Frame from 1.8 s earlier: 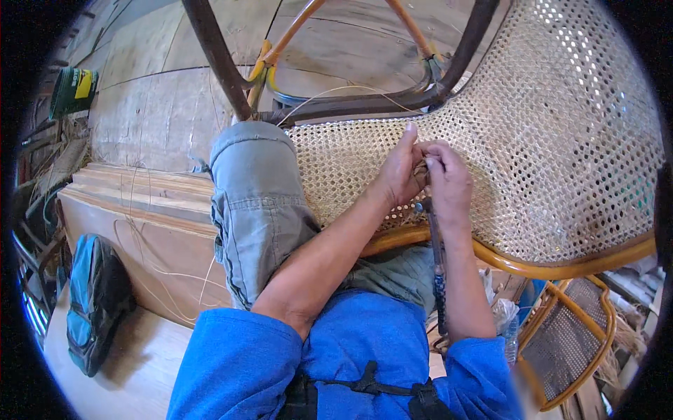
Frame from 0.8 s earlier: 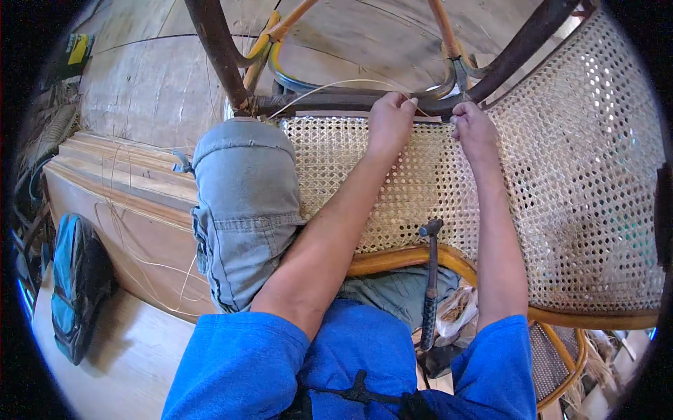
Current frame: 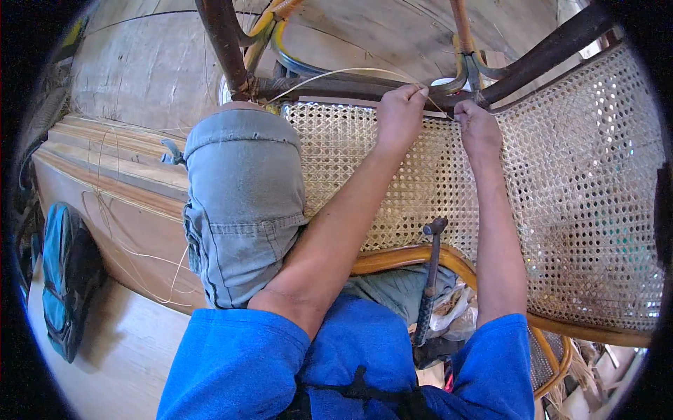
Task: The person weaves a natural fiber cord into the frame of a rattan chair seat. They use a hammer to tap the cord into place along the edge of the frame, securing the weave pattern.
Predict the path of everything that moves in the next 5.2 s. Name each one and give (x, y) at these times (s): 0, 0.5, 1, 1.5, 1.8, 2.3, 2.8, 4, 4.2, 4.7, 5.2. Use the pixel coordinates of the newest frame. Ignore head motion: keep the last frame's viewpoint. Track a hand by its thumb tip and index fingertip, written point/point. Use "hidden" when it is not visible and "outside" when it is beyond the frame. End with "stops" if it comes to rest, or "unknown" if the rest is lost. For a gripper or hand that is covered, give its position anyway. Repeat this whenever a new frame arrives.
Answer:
small hammer with blue grip: (431, 277) (431, 277) (431, 277) (431, 277) (431, 277) (431, 277) (431, 277) (431, 277) (431, 277) (459, 271) (484, 210)
long thin rattan cord: (342, 70) (334, 74) (333, 79) (334, 80) (336, 83) (335, 83) (333, 81) (341, 81) (339, 85) (350, 80) (347, 81)
left hand: (425, 93)/(424, 93) (428, 95)/(427, 96) (437, 108)/(433, 107) (439, 110)/(435, 110) (439, 109)/(436, 108) (438, 105)/(434, 106) (440, 106)/(436, 110) (436, 102)/(433, 102) (433, 103)/(429, 102) (433, 104)/(428, 100) (437, 108)/(433, 105)
right hand: (460, 112)/(458, 109) (463, 111)/(461, 109) (460, 116)/(459, 112) (459, 117)/(460, 116) (459, 116)/(458, 117) (459, 119)/(462, 118) (460, 116)/(463, 118) (460, 117)/(458, 115) (476, 160)/(481, 149) (457, 258)/(458, 245) (477, 208)/(482, 194)

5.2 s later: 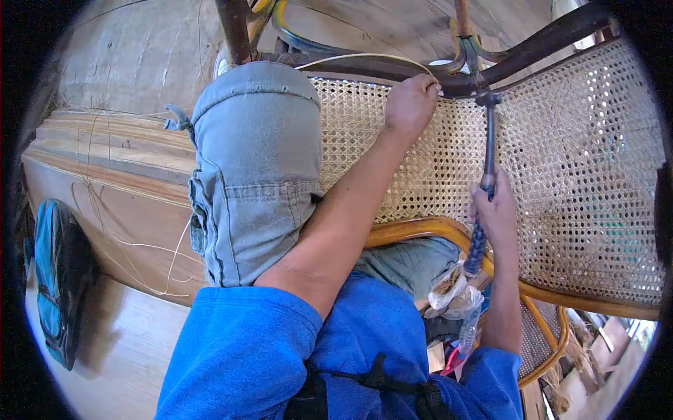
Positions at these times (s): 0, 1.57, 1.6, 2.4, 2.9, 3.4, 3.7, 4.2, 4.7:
small hammer with blue grip: (487, 184) (474, 165) (471, 167) (484, 172) (475, 166) (479, 162) (481, 163) (477, 163) (463, 217)
long thin rattan cord: (355, 55) (358, 56) (360, 55) (359, 55) (354, 56) (354, 55) (357, 56) (353, 55) (369, 36)
right hand: (479, 183)/(482, 170) (467, 155)/(471, 167) (466, 155)/(471, 168) (478, 155)/(484, 162) (470, 145)/(474, 156) (473, 142)/(476, 153) (476, 143)/(479, 151) (473, 142)/(477, 152) (456, 218)/(462, 223)

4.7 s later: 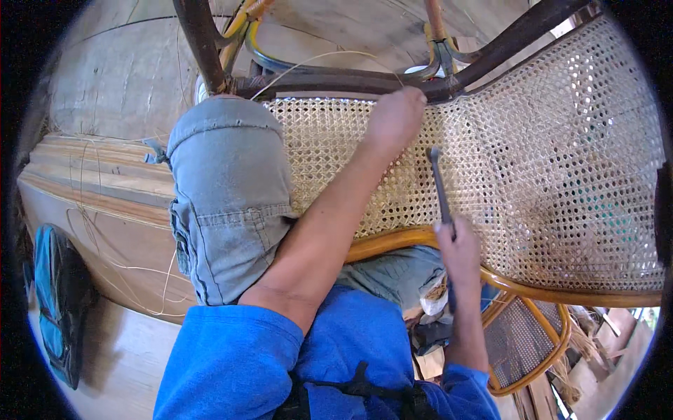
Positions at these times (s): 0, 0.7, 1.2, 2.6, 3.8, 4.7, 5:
small hammer with blue grip: (447, 223) (421, 254) stops
long thin rattan cord: (326, 55) (326, 55) (326, 55) (326, 55) (314, 57) (315, 66) (311, 71)
left hand: (422, 100)/(419, 96) (427, 102)/(431, 117) (426, 119)/(445, 148) (442, 146)/(440, 158) (399, 76)/(391, 77) (405, 89)/(401, 89) (409, 95)/(404, 96)
right hand: (439, 225)/(446, 229) (409, 272)/(425, 258) (447, 245)/(446, 242) (453, 159)/(450, 149) (428, 101)/(428, 96) stops

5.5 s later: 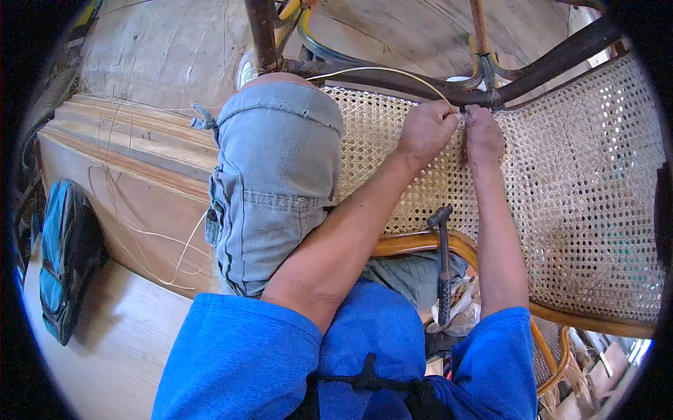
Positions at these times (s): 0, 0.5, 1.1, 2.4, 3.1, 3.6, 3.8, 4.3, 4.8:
small hammer with blue grip: (444, 262) (444, 262) (444, 262) (445, 262) (501, 198) (494, 181) (492, 181) (491, 178) (490, 184)
left hand: (460, 117)/(452, 115) (458, 114)/(451, 112) (453, 105)/(449, 105) (446, 97)/(439, 98) (448, 95)/(442, 98) (446, 96)/(439, 99) (447, 96)/(440, 99) (446, 97)/(439, 98) (438, 91)/(432, 93)
right hand: (471, 113)/(469, 109) (469, 114)/(467, 111) (468, 114)/(466, 112) (448, 265)/(454, 264) (497, 187)/(493, 189) (486, 176)/(495, 179) (484, 168)/(491, 176) (485, 161)/(488, 171) (483, 156)/(487, 170)

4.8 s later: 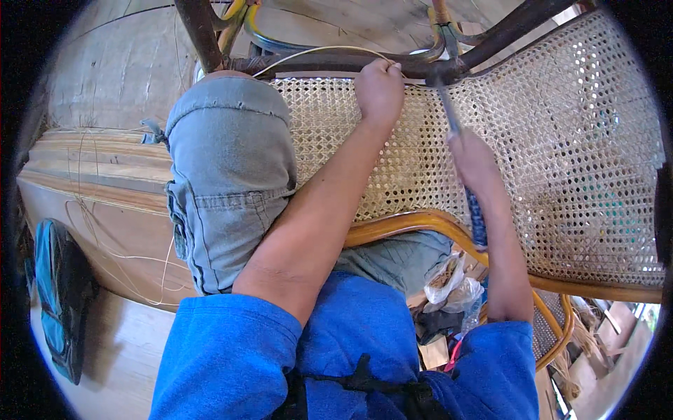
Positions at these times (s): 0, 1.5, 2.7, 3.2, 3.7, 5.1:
small hammer with blue grip: (463, 155) (440, 242) stops
left hand: (397, 67)/(392, 69) (442, 93)/(464, 131) (406, 87)/(467, 123) (413, 83)/(477, 131) (441, 107)/(459, 137) (451, 119)/(451, 132)
right hand: (453, 127)/(459, 141) (439, 252)/(449, 239) (461, 151)/(467, 139) (451, 153)/(454, 141) (462, 145)/(456, 143) (466, 128)/(463, 124)

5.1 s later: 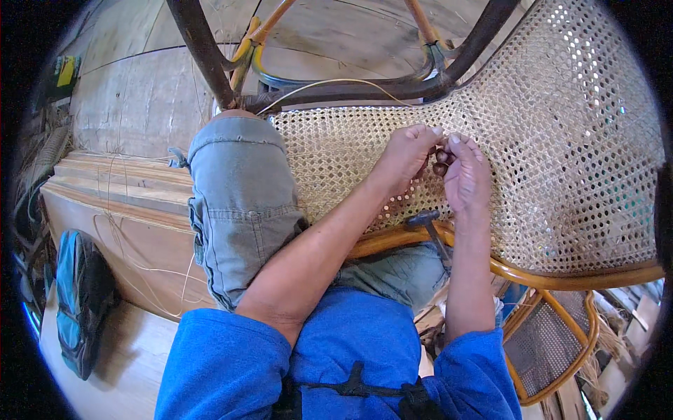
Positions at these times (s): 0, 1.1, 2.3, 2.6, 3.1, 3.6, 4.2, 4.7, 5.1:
long thin rattan cord: (326, 81) (310, 79) (307, 80) (308, 81) (304, 85) (305, 86) (303, 81) (300, 84) (304, 88)
left hand: (439, 131)/(442, 143) (385, 86)/(381, 91) (383, 86)/(382, 92) (382, 85)/(380, 89) (386, 89)/(383, 91) (387, 89)/(384, 92) (405, 95)/(402, 95) (401, 95)/(398, 94) (390, 94)/(387, 94)
right hand: (455, 137)/(453, 135) (429, 104)/(428, 102) (421, 101)/(419, 98) stops

